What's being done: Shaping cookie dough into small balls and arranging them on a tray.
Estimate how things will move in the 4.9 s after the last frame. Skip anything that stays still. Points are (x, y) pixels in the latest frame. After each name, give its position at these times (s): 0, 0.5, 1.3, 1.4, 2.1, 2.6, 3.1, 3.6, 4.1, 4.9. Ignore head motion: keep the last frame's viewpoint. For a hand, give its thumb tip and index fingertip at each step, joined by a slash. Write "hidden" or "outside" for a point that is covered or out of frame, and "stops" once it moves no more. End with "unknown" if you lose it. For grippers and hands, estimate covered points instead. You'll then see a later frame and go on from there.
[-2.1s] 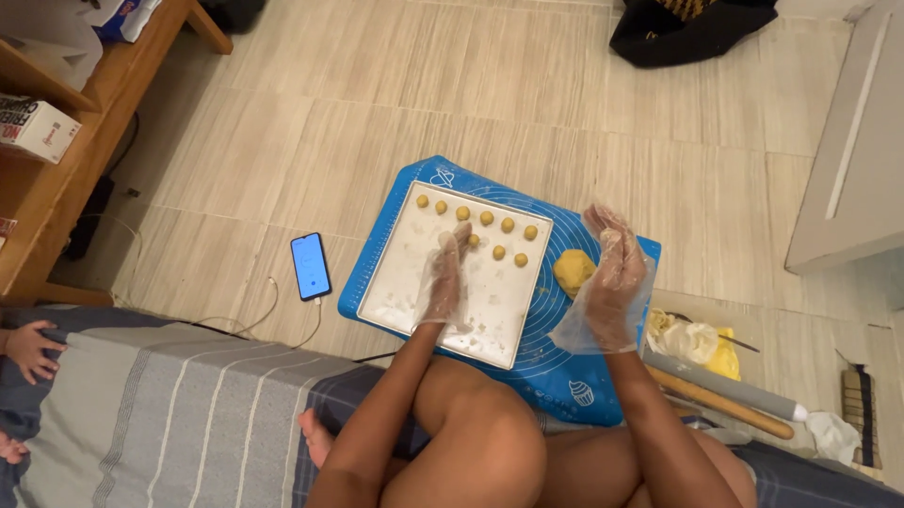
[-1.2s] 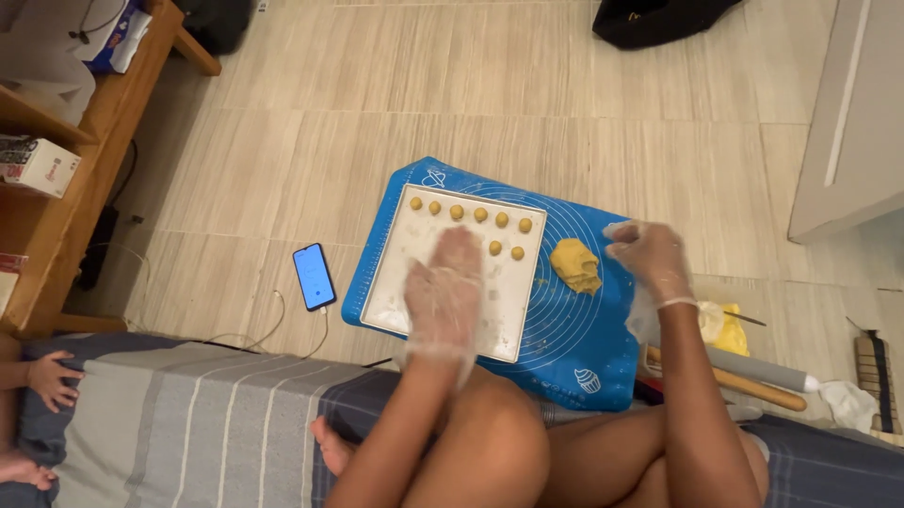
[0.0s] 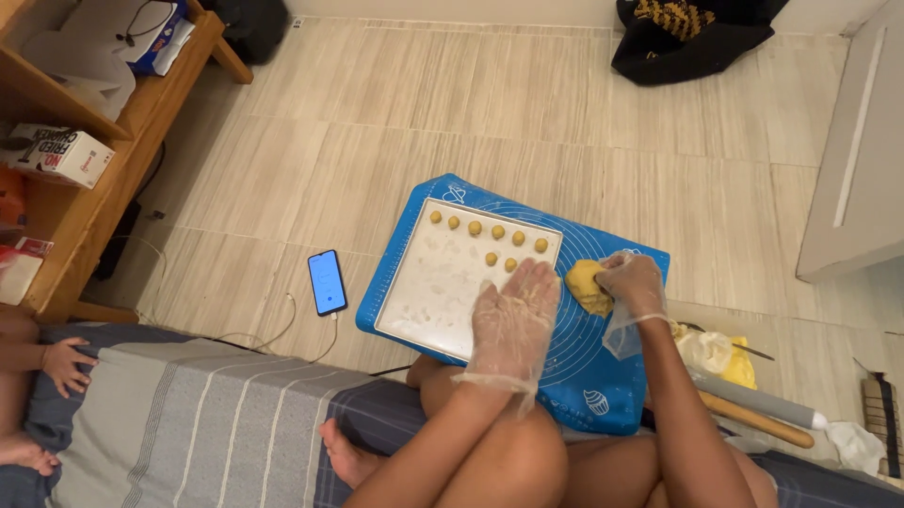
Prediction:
small yellow dough ball: hidden (608, 239) (534, 266) hidden hidden hidden hidden hidden hidden hidden
left hand: (493, 285)/(528, 262) (496, 271)/(530, 257) (496, 266)/(531, 254) (496, 266)/(529, 254) (483, 264)/(517, 243) (494, 265)/(529, 247) stops
right hand: (598, 284)/(601, 270) (610, 240)/(609, 230) (540, 271)/(541, 261) (528, 282)/(530, 266) (517, 295)/(508, 270) (525, 285)/(520, 261) (531, 287)/(521, 253) (519, 298)/(510, 267) (521, 292)/(512, 261) (528, 293)/(516, 262)

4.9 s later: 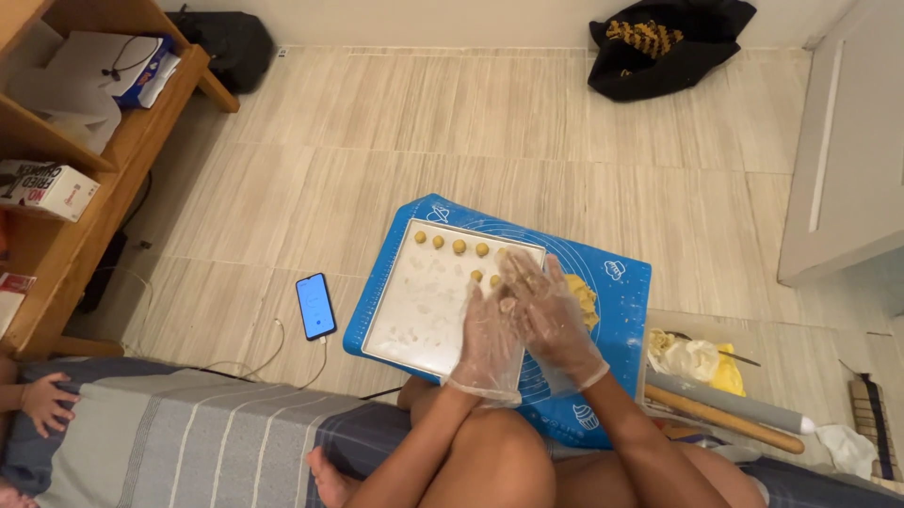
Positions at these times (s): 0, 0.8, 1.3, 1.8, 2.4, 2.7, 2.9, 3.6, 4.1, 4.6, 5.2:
left hand: (469, 277)/(505, 263) (454, 299)/(482, 262) unknown

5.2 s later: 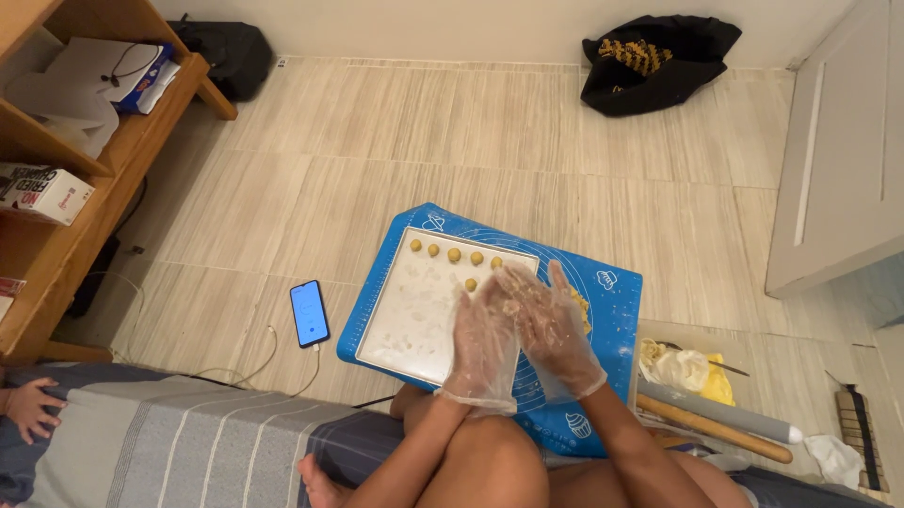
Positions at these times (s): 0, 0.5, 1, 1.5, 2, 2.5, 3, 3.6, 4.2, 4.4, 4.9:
left hand: (499, 317)/(512, 283) (459, 285)/(492, 266) (466, 284)/(499, 267) (458, 286)/(489, 266) (461, 283)/(498, 262) (468, 282)/(504, 262) (465, 288)/(502, 272) (463, 288)/(500, 269) (460, 286)/(497, 267) (465, 286)/(507, 269) (467, 285)/(510, 270)
right hand: (508, 309)/(494, 284) (505, 315)/(487, 289) (504, 309)/(491, 280) (518, 305)/(500, 275) (513, 307)/(494, 280) (504, 308)/(489, 280) (521, 303)/(503, 275) (587, 268)/(530, 247) (535, 300)/(504, 276) (550, 292)/(530, 248) (539, 301)/(519, 263)

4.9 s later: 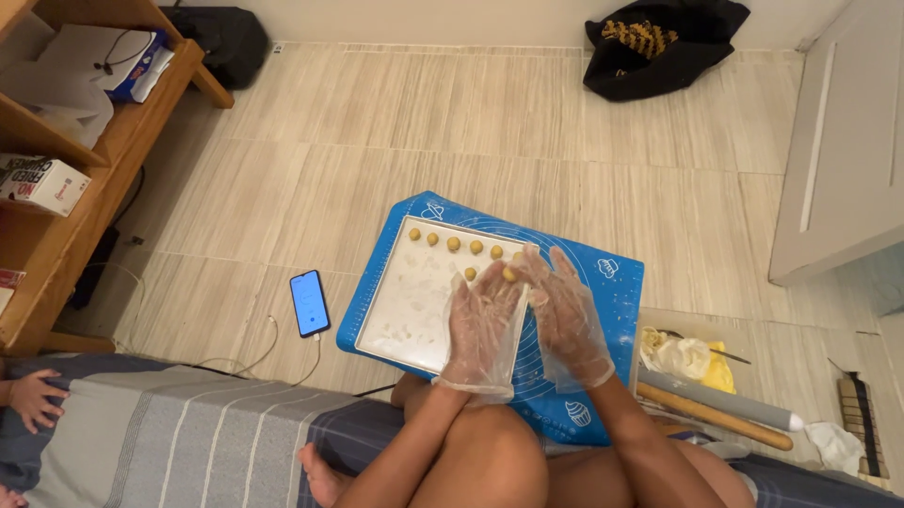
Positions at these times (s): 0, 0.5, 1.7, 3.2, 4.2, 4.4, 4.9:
small yellow dough ball: (508, 274) hidden hidden (504, 271) (446, 270) stops
left hand: (465, 276)/(508, 259) (466, 276)/(505, 260) (469, 280)/(497, 266) (476, 290)/(503, 265) (432, 268)/(445, 251) (436, 271)/(449, 255) (406, 289)/(416, 267)
right hand: (537, 291)/(517, 253) (519, 302)/(503, 267) (509, 302)/(495, 271) (520, 295)/(504, 264) (607, 257)/(589, 225) (621, 253)/(603, 221) (578, 280)/(579, 265)

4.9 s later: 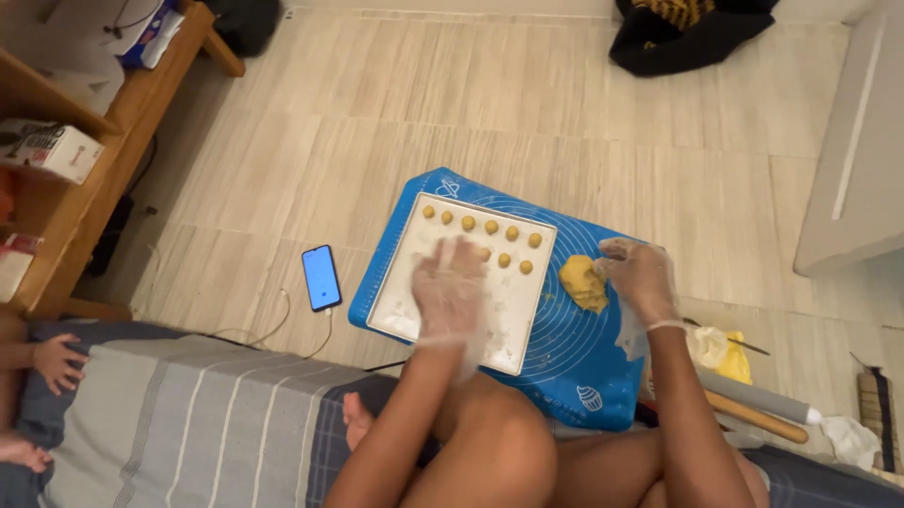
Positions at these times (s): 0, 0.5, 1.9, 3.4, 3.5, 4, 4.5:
small yellow dough ball: hidden hidden (513, 281) (498, 287) (491, 285) (504, 281) (507, 288)
left hand: (420, 268)/(431, 245) (517, 285)/(549, 270) (505, 255)/(519, 252) (462, 265)/(497, 249) (453, 263)/(487, 248) (454, 286)/(499, 251) (509, 338)/(543, 275)
right hand: (597, 265)/(598, 249) (588, 263)/(580, 257) (507, 277)/(503, 266) (503, 283)/(496, 252) stops

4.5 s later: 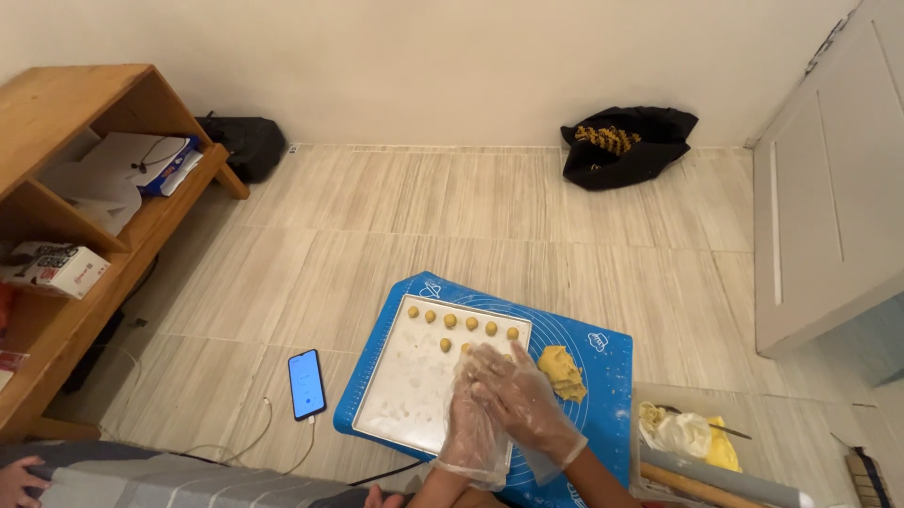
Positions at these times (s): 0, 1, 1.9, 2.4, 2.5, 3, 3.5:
left hand: (490, 435)/(517, 369) (499, 413)/(499, 356) (487, 406)/(495, 357) (444, 382)/(464, 356) (459, 399)/(466, 371) (468, 385)/(487, 360) (455, 370)/(482, 354)
right hand: (476, 383)/(468, 353) (489, 376)/(489, 359) (496, 376)/(483, 357) (496, 379)/(482, 356) (488, 380)/(471, 358) (484, 381)/(471, 354) (490, 382)/(479, 358)

